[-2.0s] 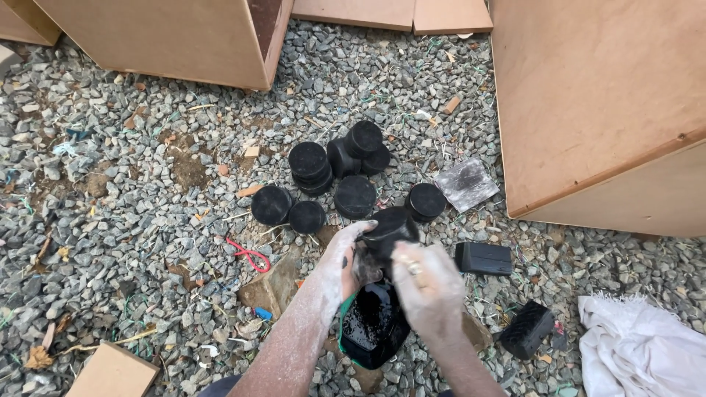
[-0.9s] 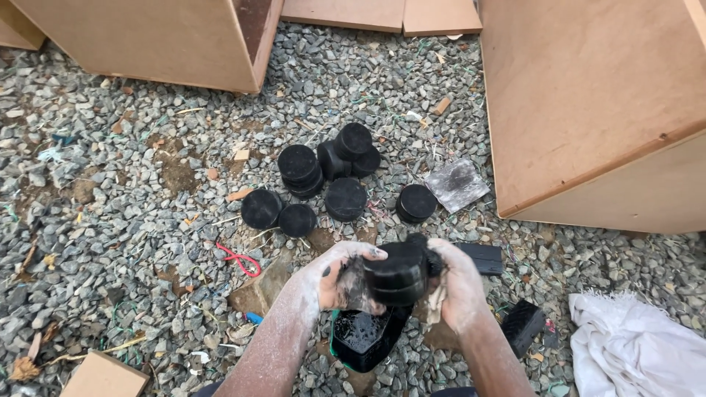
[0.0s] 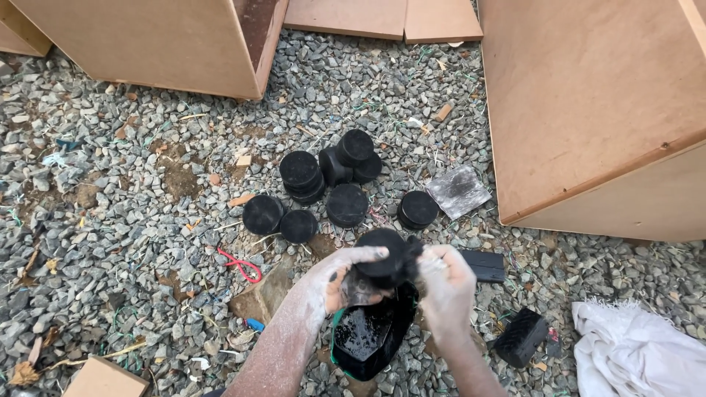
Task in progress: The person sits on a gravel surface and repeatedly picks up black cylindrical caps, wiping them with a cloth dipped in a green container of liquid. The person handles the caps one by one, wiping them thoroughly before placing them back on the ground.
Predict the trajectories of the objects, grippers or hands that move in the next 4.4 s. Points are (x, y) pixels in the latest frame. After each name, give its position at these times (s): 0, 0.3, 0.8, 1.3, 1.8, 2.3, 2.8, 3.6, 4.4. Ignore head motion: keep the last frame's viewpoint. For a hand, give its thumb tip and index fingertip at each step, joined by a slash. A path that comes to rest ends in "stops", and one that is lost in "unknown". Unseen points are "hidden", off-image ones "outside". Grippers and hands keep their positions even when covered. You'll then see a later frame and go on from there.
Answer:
black cylindrical cap: (382, 257) (378, 244) (366, 244) (379, 258) (372, 238) (383, 273) (373, 241) (375, 239) (390, 239)
black-stained wiping cloth: (422, 262) (393, 280) (373, 283) (420, 258) (413, 252) (421, 265) (387, 272) (388, 271) (461, 264)
left hand: (386, 254)/(393, 260) (340, 259)/(374, 241) (368, 233)/(372, 235) (384, 249)/(389, 259) (376, 236)/(379, 241) (373, 257)/(383, 255) (364, 229)/(375, 240) (345, 249)/(363, 234) (394, 247)/(385, 250)
right hand: (426, 259)/(419, 264) (391, 275)/(394, 274) (365, 279)/(370, 275) (422, 251)/(413, 257) (411, 255)/(410, 251) (422, 249)/(420, 254) (382, 273)/(385, 268) (383, 272)/(382, 274) (475, 251)/(471, 255)

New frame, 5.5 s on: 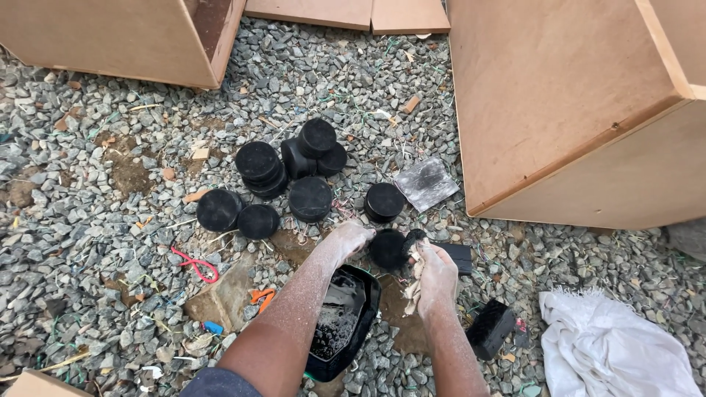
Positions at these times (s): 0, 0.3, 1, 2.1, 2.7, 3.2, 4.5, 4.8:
black cylindrical cap: (310, 200) (310, 200) (323, 203) (272, 235) (274, 236) (287, 232) (332, 259) (323, 249)
black-stained wiping cloth: (415, 260) (411, 260) (351, 262) (327, 313) (323, 346) (326, 337) (380, 260) (309, 273)
left hand: (368, 229)/(368, 236) (367, 237)/(367, 244) (333, 226)/(302, 194) (279, 223)/(264, 233) (270, 226)/(259, 236) (278, 219)/(273, 232) (318, 245)/(333, 244) (301, 250)/(308, 238)
right hand: (421, 243)/(417, 246) (417, 243)/(414, 246) (352, 254)/(351, 259) (331, 321)/(332, 330) (325, 330)/(315, 331) (324, 317)/(311, 323) (380, 239)/(369, 240) (317, 270)/(314, 264)

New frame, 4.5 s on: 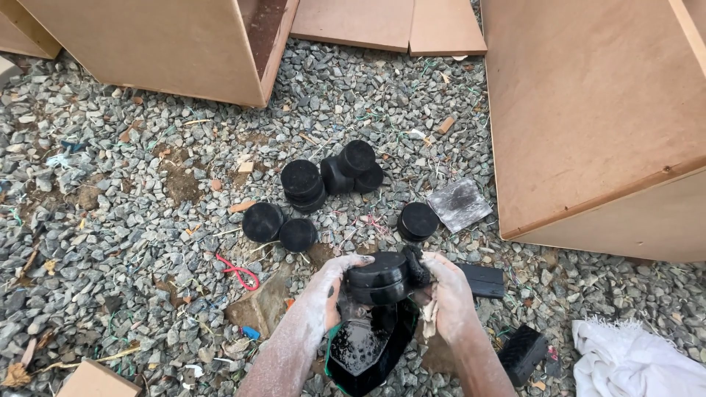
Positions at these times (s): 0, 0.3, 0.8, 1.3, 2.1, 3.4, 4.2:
black cylindrical cap: (377, 278) (369, 267) (373, 268) (380, 287) (366, 260) (376, 269) (379, 263)
black-stained wiping cloth: (421, 280) (357, 291) (393, 292) (425, 280) (386, 279) (417, 276) (351, 300)
left hand: (363, 263)/(375, 262) (345, 266)/(352, 255) (359, 256)/(367, 260) (375, 288)/(383, 287) (323, 276)/(354, 256) (338, 274)/(364, 265) (332, 281)/(359, 257)
right hand: (422, 260)/(411, 260) (365, 288)/(362, 282) (386, 281)/(386, 274) (425, 265)/(420, 266) (381, 285)/(383, 273) (417, 272)/(410, 276) (351, 303)/(351, 299)

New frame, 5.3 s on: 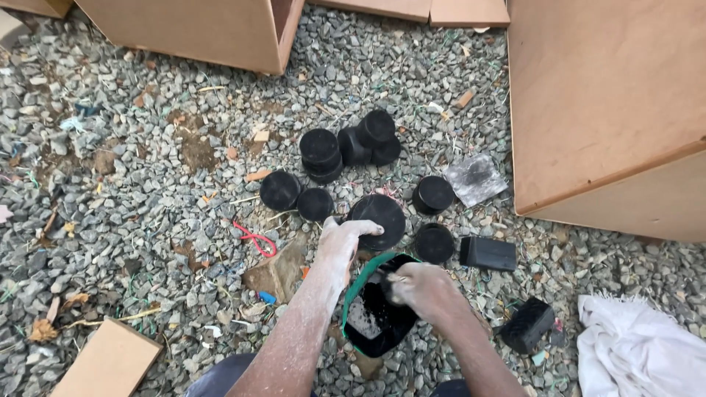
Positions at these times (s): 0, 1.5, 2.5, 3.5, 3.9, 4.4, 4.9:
black cylindrical cap: (376, 222) (374, 216) (403, 233) (414, 248) (408, 230) (404, 240) (393, 225)
black-stained wiping cloth: (390, 285) (385, 316) (442, 238) (455, 252) (432, 251) (452, 249) (423, 262)
left hand: (378, 232)/(342, 218) (378, 218)/(347, 220) (389, 226)/(392, 225) (394, 237)/(407, 239) (372, 241)/(397, 225) (398, 231)/(397, 236) (387, 219)/(391, 221)
right hand: (397, 288)/(394, 294) (383, 304)/(377, 303) (447, 226)/(437, 218) (458, 233)/(447, 226) (426, 250)/(428, 243) (456, 235)/(443, 237) (418, 256)/(414, 256)

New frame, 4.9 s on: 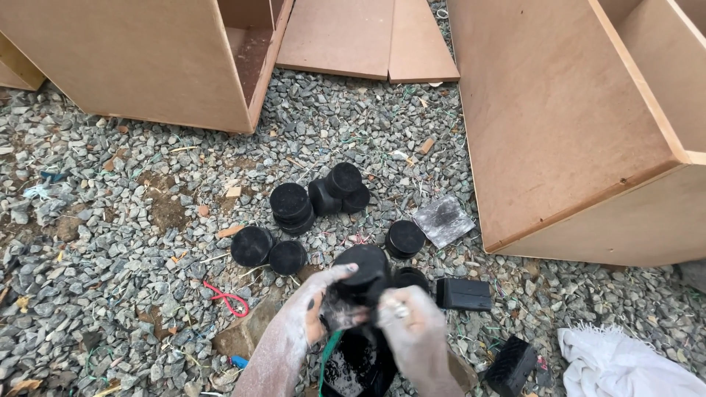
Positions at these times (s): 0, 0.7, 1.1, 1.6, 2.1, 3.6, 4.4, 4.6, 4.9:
black cylindrical cap: (362, 273) (366, 271) (376, 278) (373, 270) (373, 276) (360, 262) (372, 277) (364, 272) (387, 290)
black-stained wiping cloth: (393, 310) (399, 290) (418, 278) (416, 287) (410, 287) (401, 293) (408, 295) (388, 306) (429, 293)
left hand: (356, 269)/(361, 270) (330, 289)/(359, 268) (367, 276)/(377, 274) (356, 262)/(369, 269) (372, 276)/(371, 282) (364, 279)/(370, 278) (357, 280)/(362, 276) (324, 286)/(349, 274) (367, 274)/(380, 283)
right hand: (388, 304)/(384, 304) (399, 284)/(400, 281) (422, 274)/(415, 276) (418, 274)/(415, 273) (410, 285)/(409, 278) (399, 293)/(398, 285) (413, 289)/(405, 294) (385, 308)/(383, 306) (430, 274)/(426, 277)

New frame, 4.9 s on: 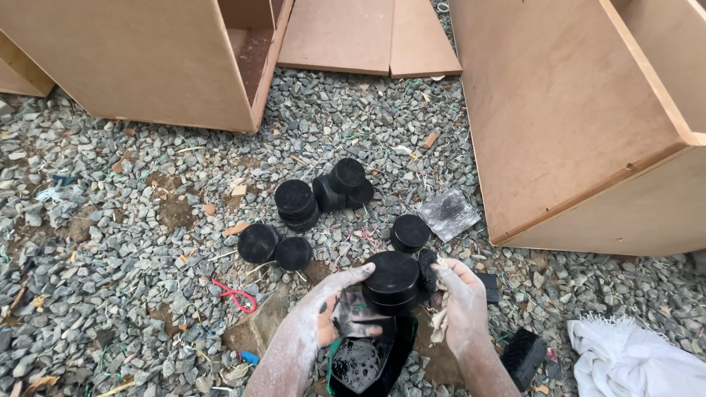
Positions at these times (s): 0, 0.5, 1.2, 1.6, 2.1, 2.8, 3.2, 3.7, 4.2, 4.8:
black cylindrical cap: (392, 282) (383, 285) (368, 260) (374, 279) (374, 274) (342, 346) (377, 252) (411, 191) (398, 184) (398, 184)
black cylindrical cap: (347, 175) (347, 175) (347, 175) (347, 175) (347, 175) (347, 175) (347, 175) (347, 175) (347, 175) (346, 191)
black-stained wiping cloth: (434, 286) (422, 283) (429, 289) (401, 279) (401, 289) (410, 361) (459, 265) (454, 196) (438, 211) (422, 238)
left hand: (371, 267)/(385, 276) (368, 273)/(371, 274) (366, 286)/(356, 258) (365, 300)/(371, 272) (377, 288)/(367, 263) (331, 344)/(296, 394) (380, 248)/(348, 266) (409, 196)/(396, 213) (397, 200)/(397, 206) (362, 185)/(326, 180)
right hand: (435, 266)/(431, 269) (426, 271)/(421, 284) (438, 272)/(431, 268) (405, 280)/(402, 275) (403, 281)/(397, 290) (427, 351)/(429, 349) (475, 244)/(456, 243) (461, 179)/(459, 181) (445, 195)/(442, 198) (422, 231)/(419, 233)

